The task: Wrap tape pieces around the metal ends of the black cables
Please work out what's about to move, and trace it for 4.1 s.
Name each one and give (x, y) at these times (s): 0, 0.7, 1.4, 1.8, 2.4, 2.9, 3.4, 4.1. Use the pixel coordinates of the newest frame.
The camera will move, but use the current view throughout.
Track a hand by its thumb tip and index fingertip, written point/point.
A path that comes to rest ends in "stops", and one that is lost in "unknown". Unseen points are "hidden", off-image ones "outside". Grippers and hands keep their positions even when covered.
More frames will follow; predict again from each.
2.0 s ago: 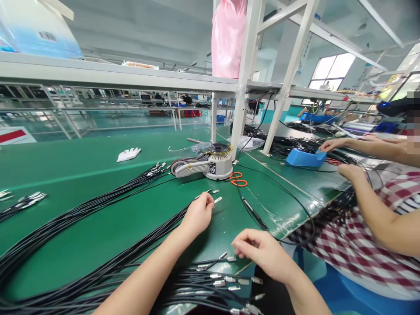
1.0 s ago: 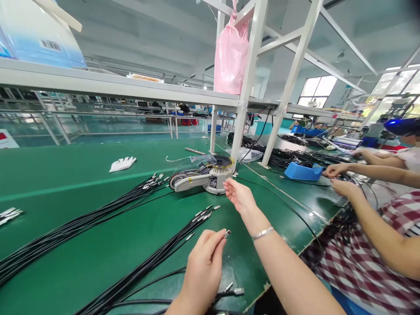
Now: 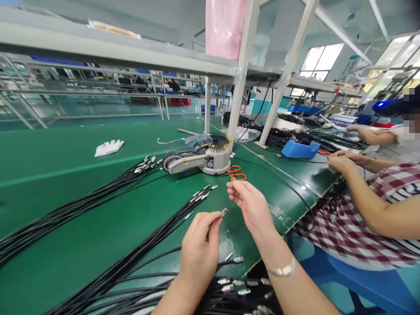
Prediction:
black cable with metal ends: (224, 213) (234, 222) (234, 222) (235, 222) (234, 220) (231, 221) (233, 222) (239, 245)
small yellow tape piece: (229, 184) (234, 226) (234, 225) (234, 224) (232, 223) (230, 223) (231, 224) (238, 248)
left hand: (219, 223)/(224, 218) (226, 231)/(234, 231) (224, 234)/(237, 231) (225, 233)/(237, 228) (226, 230)/(233, 221) (226, 226)/(228, 232) (231, 226)/(230, 233) (238, 250)/(230, 267)
right hand: (233, 181)/(231, 183) (236, 230)/(234, 235) (235, 229)/(235, 235) (235, 228)/(235, 234) (234, 227)/(233, 232) (234, 227)/(233, 234) (235, 226)/(234, 233) (237, 248)/(237, 240)

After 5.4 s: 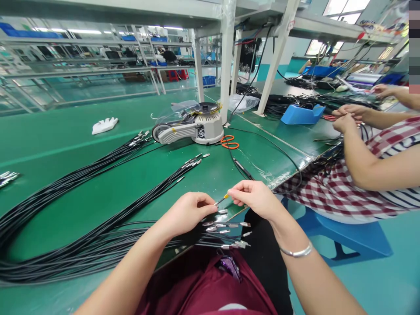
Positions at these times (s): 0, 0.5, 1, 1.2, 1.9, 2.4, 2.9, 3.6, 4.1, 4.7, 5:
black cable with metal ends: (220, 200) (226, 199) (226, 198) (227, 199) (229, 195) (227, 197) (221, 203) (228, 200) (229, 200) (233, 210) (235, 216)
left hand: (218, 209)/(218, 214) (228, 202)/(225, 211) (230, 202)/(226, 211) (231, 203)/(226, 213) (229, 200)/(231, 201) (231, 199)/(228, 208) (219, 206)/(220, 202) (232, 204)/(230, 209) (232, 202)/(232, 209) (223, 206)/(227, 213) (176, 183)/(179, 185)
right hand: (228, 192)/(231, 197) (231, 192)/(233, 198) (231, 192)/(234, 198) (231, 193)/(234, 198) (229, 191)/(233, 198) (229, 194)/(233, 199) (230, 197)/(233, 202) (232, 197)/(235, 202) (235, 199)/(236, 204) (237, 210)/(240, 217) (247, 208)/(248, 218)

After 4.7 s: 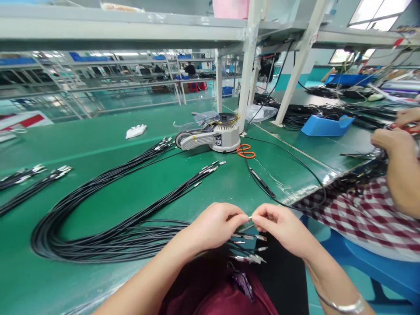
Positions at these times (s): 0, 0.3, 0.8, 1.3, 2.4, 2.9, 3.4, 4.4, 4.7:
black cable with metal ends: hidden (194, 181) (202, 194) (201, 192) (198, 188) (198, 187) (197, 186) stops
left hand: (240, 214)/(243, 221) (194, 186)/(196, 188) (200, 196)/(204, 195) (197, 194)/(203, 196) (193, 192)/(196, 191) (192, 193)/(194, 195) (190, 193)/(196, 194) (191, 192)/(192, 194) (190, 191)/(191, 195)
right hand: (254, 220)/(256, 227) (264, 219)/(265, 229) (207, 194)/(205, 192) (208, 181)/(208, 183) (198, 189)/(199, 195) (196, 191)/(196, 197) (196, 191)/(197, 197) (195, 189)/(195, 194) (194, 190)/(194, 194)

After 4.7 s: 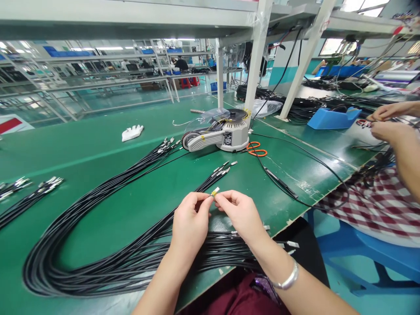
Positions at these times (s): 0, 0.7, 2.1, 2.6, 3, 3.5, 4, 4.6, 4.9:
black cable with metal ends: (215, 192) (214, 194) (227, 209) (212, 219) (220, 218) (224, 215) (226, 215) (230, 214) (232, 216)
small yellow tape piece: (214, 193) (213, 196) (228, 211) (225, 216) (229, 219) (229, 216) (230, 217) (233, 216) hidden
left hand: (212, 198)/(212, 202) (213, 198)/(212, 206) (227, 217)/(231, 217) (199, 215)/(203, 210) (212, 224)/(217, 223) (222, 220)/(225, 213) (225, 220)/(225, 227) (230, 221)/(230, 227) (231, 221)/(230, 229)
right hand: (216, 197)/(215, 201) (215, 196)/(213, 201) (230, 209)/(228, 211) (233, 213)/(231, 216) (233, 218)/(233, 214) (234, 218)/(235, 215) (234, 218)/(236, 216) (238, 219)/(236, 216) (237, 218)/(238, 220)

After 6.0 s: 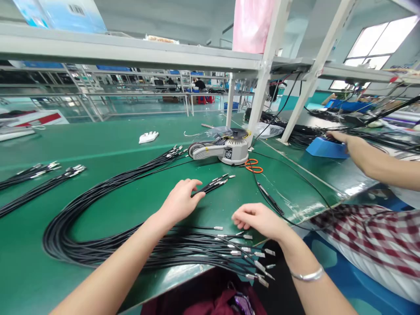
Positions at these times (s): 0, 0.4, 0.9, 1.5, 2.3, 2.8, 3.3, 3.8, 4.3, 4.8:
black cable with metal ends: hidden (220, 184) (238, 194) (237, 197) (234, 193) (239, 193) stops
small yellow tape piece: hidden hidden hidden hidden (243, 137) (239, 198) (237, 196) stops
left hand: (206, 196)/(205, 190) (199, 188)/(202, 186) (237, 196)/(242, 197) (235, 199)/(240, 203) (230, 196)/(234, 193) (234, 199)/(236, 198) (232, 200)/(237, 200) (233, 200)/(240, 199) stops
right hand: (234, 215)/(232, 221) (230, 182)/(224, 181) (240, 194)/(238, 193) (246, 171)/(244, 173) (243, 134)/(242, 136) (241, 199)/(239, 202) (238, 195)/(236, 200) stops

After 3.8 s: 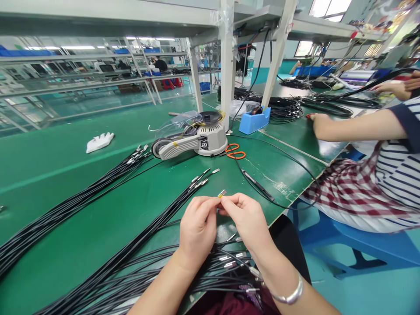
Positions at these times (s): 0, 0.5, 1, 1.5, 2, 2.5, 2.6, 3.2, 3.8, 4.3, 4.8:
black cable with metal ends: (221, 194) (221, 194) (221, 193) (220, 192) (219, 193) (217, 194) (217, 194) (213, 209) (222, 202) (234, 214) (226, 222)
small yellow tape piece: (220, 198) (220, 195) (220, 195) (218, 195) (217, 195) (215, 196) (215, 196) (212, 212) (221, 203) (228, 211) (234, 218)
left hand: (215, 206)/(223, 203) (214, 206)/(222, 200) (214, 206)/(222, 199) (215, 203)/(220, 194) (214, 200)/(216, 205) (215, 199)/(217, 208) (215, 199)/(217, 208) (212, 213)/(203, 231) (222, 207)/(222, 215) (233, 216)/(236, 226) (217, 227)/(221, 225)
right hand: (221, 198)/(219, 204) (220, 198)/(219, 204) (220, 199)/(220, 204) (220, 198)/(219, 203) (219, 199)/(217, 202) (219, 199)/(216, 203) (218, 199)/(216, 203) (213, 209)/(215, 204) (231, 200)/(225, 194) (238, 216)/(236, 218) (241, 215)/(240, 220)

